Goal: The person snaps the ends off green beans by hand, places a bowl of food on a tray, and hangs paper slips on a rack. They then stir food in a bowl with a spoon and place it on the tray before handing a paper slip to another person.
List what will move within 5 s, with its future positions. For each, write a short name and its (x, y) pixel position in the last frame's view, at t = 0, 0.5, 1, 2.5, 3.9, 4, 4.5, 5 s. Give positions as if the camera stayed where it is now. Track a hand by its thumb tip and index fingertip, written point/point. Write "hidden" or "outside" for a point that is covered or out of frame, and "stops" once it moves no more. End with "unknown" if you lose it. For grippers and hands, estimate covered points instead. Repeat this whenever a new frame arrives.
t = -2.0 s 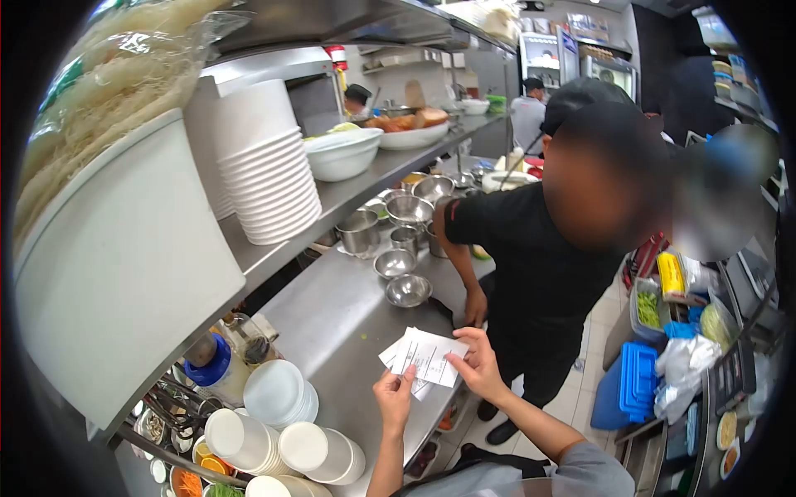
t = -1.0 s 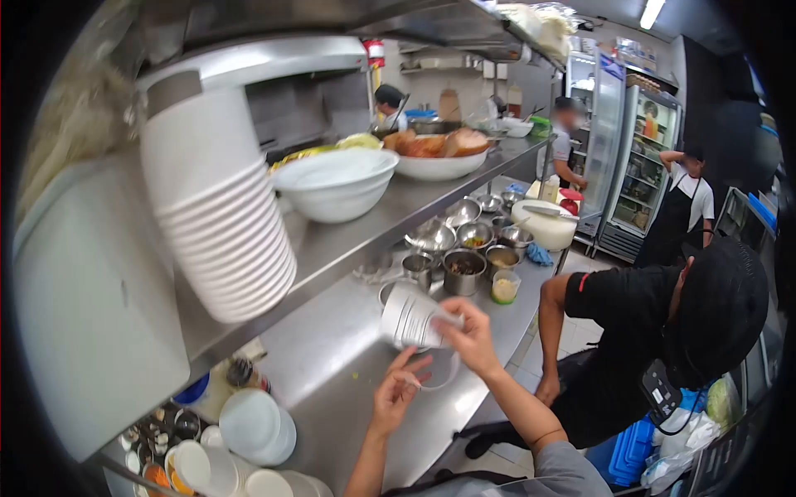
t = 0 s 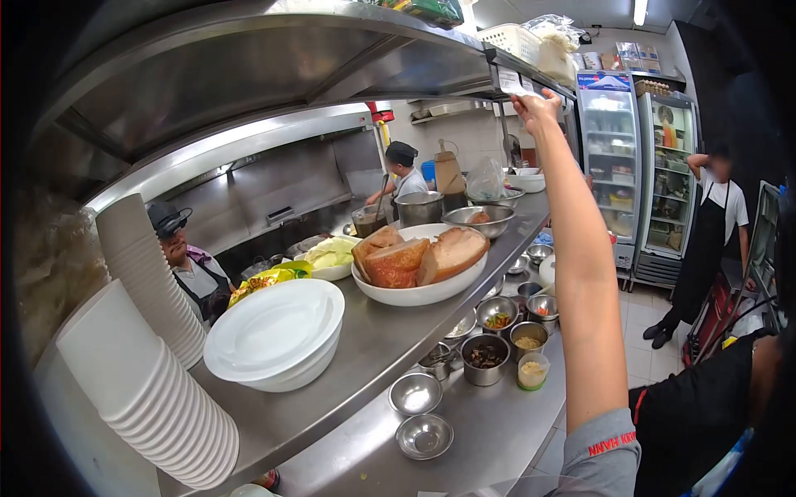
white paper order slip: outside outside (393, 496) hidden hidden hidden hidden hidden
right hand: (514, 94)/(542, 89) (540, 92)/(579, 108) outside unknown

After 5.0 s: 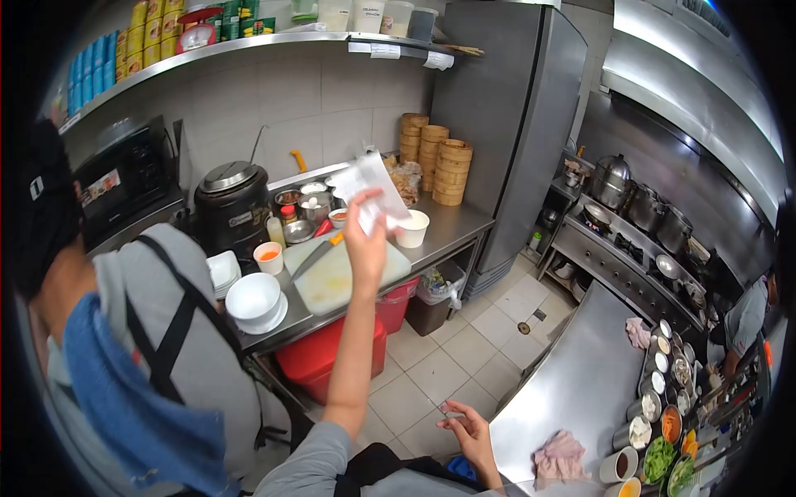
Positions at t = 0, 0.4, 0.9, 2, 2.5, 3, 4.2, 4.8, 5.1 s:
white paper order slip: (369, 189) (377, 90) (365, 53) hidden hidden hidden hidden hidden hidden
left hand: (384, 216)/(378, 191) (374, 103)/(377, 95) (362, 64)/(364, 55) (531, 308)/(533, 306) outside unknown
right hand: (451, 421)/(449, 403) (478, 356)/(477, 348) (473, 294)/(473, 294) (540, 434)/(536, 433) outside unknown

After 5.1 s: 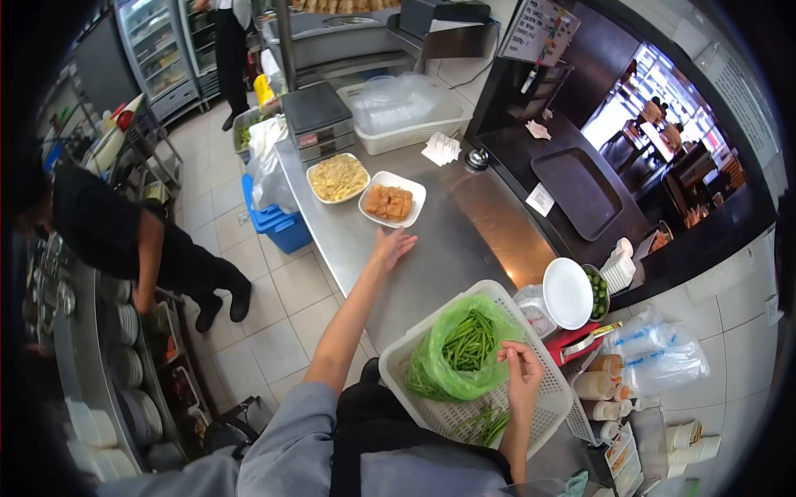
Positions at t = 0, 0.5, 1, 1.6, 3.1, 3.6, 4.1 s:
white square dish of fried pieces: (392, 201) (417, 221) (427, 211) (441, 214) (578, 200) stops
white square bowl of fried rice: (337, 178) (337, 178) (337, 178) (337, 178) (337, 178) (375, 194) (421, 225)
left hand: (399, 230)/(386, 224) (402, 245)/(398, 231) (403, 219)/(403, 222) (416, 225)/(422, 216) (383, 199)/(389, 191) (350, 176)/(359, 177) (410, 196)/(414, 198)
right hand: (510, 351)/(505, 346) (501, 302)/(501, 290) (432, 238)/(428, 260) (409, 267)/(412, 275) (536, 236)/(554, 229) (450, 202)/(454, 183) (498, 393)/(514, 375)

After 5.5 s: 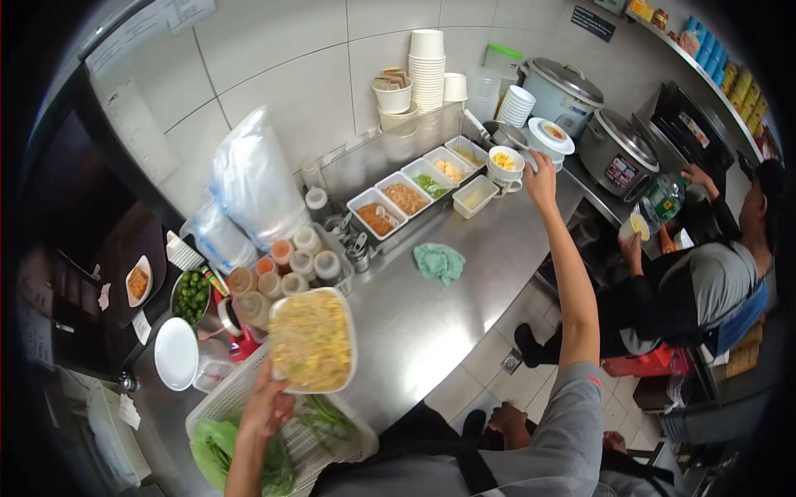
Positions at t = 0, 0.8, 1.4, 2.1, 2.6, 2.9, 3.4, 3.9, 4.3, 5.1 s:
white square bowl of fried rice: (311, 340) (397, 310) (394, 310) (385, 318) (384, 322) (384, 322) (388, 323) (390, 319) (391, 318) (394, 314)
white plastic rice spoon: hidden (515, 138) (528, 123) (388, 276) (377, 293) (375, 314) (382, 290) (404, 297) (411, 295) (400, 326)
left hand: (282, 386)/(271, 351) (370, 341)/(361, 321) (363, 339)/(356, 315) (362, 335)/(359, 303) (364, 335)/(361, 305) (365, 334)/(362, 306) (372, 332)/(365, 304) (383, 327)/(367, 311) (386, 331)/(366, 314) (361, 313)/(358, 296)
right hand: (527, 164)/(529, 150) (527, 150)/(531, 148) (555, 161)/(549, 157) (429, 294)/(419, 279) (416, 291)/(401, 283) (413, 306)/(397, 302) (424, 285)/(411, 278) (444, 308)/(434, 297) (447, 319)/(440, 306) (440, 338)/(434, 329)

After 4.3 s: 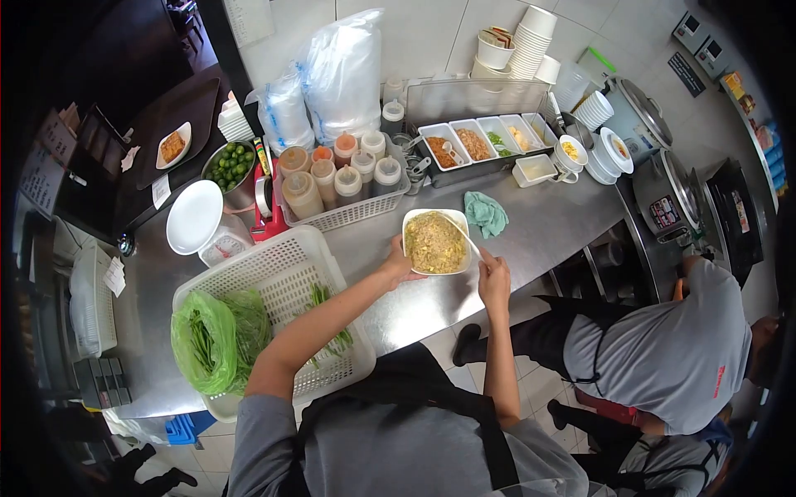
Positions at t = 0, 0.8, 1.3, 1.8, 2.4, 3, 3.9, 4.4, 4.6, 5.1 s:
white square bowl of fried rice: (435, 242) (437, 241) (439, 239) (453, 232) (453, 232) (444, 243) (443, 247) (446, 248) (438, 256) (232, 467)
white plastic rice spoon: (458, 230) (443, 252) (458, 241) (588, 137) (574, 121) (573, 127) hidden hidden hidden hidden
green cleaning cloth: (484, 214) (484, 214) (484, 214) (484, 214) (484, 214) (482, 214) (467, 282) (463, 276) (439, 275) (287, 264)
left hand: (420, 257)/(404, 236) (399, 232)/(401, 217) (405, 222)/(407, 218) (417, 262)/(414, 269) (420, 273)/(418, 289) (421, 213)/(422, 209) (421, 257)/(400, 238) (427, 246)/(417, 240) (421, 248)/(410, 239) (236, 410)/(230, 378)
right hand: (483, 265)/(480, 250) (476, 277)/(472, 267) (498, 272)/(494, 257) (582, 180)/(584, 167) (570, 129)/(570, 124) (476, 198)/(480, 197) (479, 250)/(470, 239) (456, 265)/(439, 258) (435, 241)/(418, 226) (259, 247)/(237, 200)

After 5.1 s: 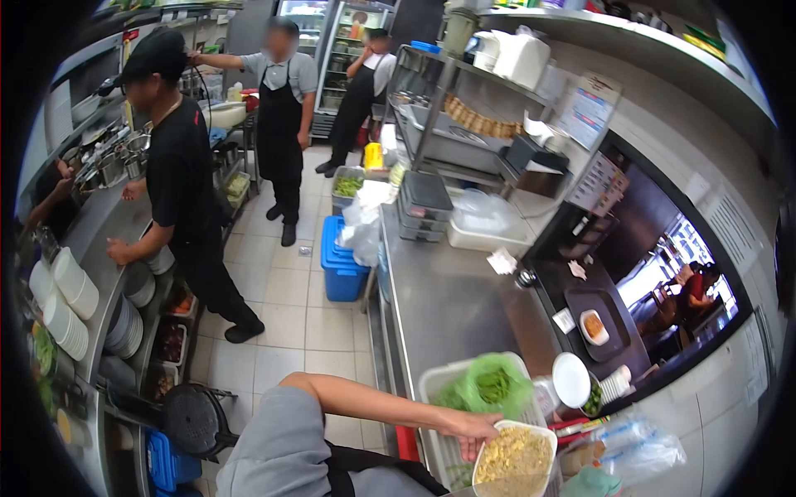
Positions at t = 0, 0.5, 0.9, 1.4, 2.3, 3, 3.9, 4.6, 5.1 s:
white square bowl of fried rice: (514, 461) (424, 296) (479, 267) (551, 258) (596, 291) (605, 280) stops
green cleaning cloth: (591, 483) (493, 343) (483, 339) stops
left hand: (493, 440)/(500, 431) (402, 304)/(405, 301) (444, 273)/(447, 271) (523, 261)/(522, 263) (584, 296)/(582, 295) (561, 312)/(569, 300) (565, 307)/(572, 299) (535, 285)/(537, 267) (523, 305)/(532, 288)
right hand: (618, 476)/(630, 456) (542, 329)/(552, 326) (530, 287)/(529, 285) (559, 319)/(566, 316) (554, 323)/(560, 319) (611, 341)/(614, 345) (588, 352)/(591, 353) (630, 354)/(633, 358) (580, 445)/(592, 461)

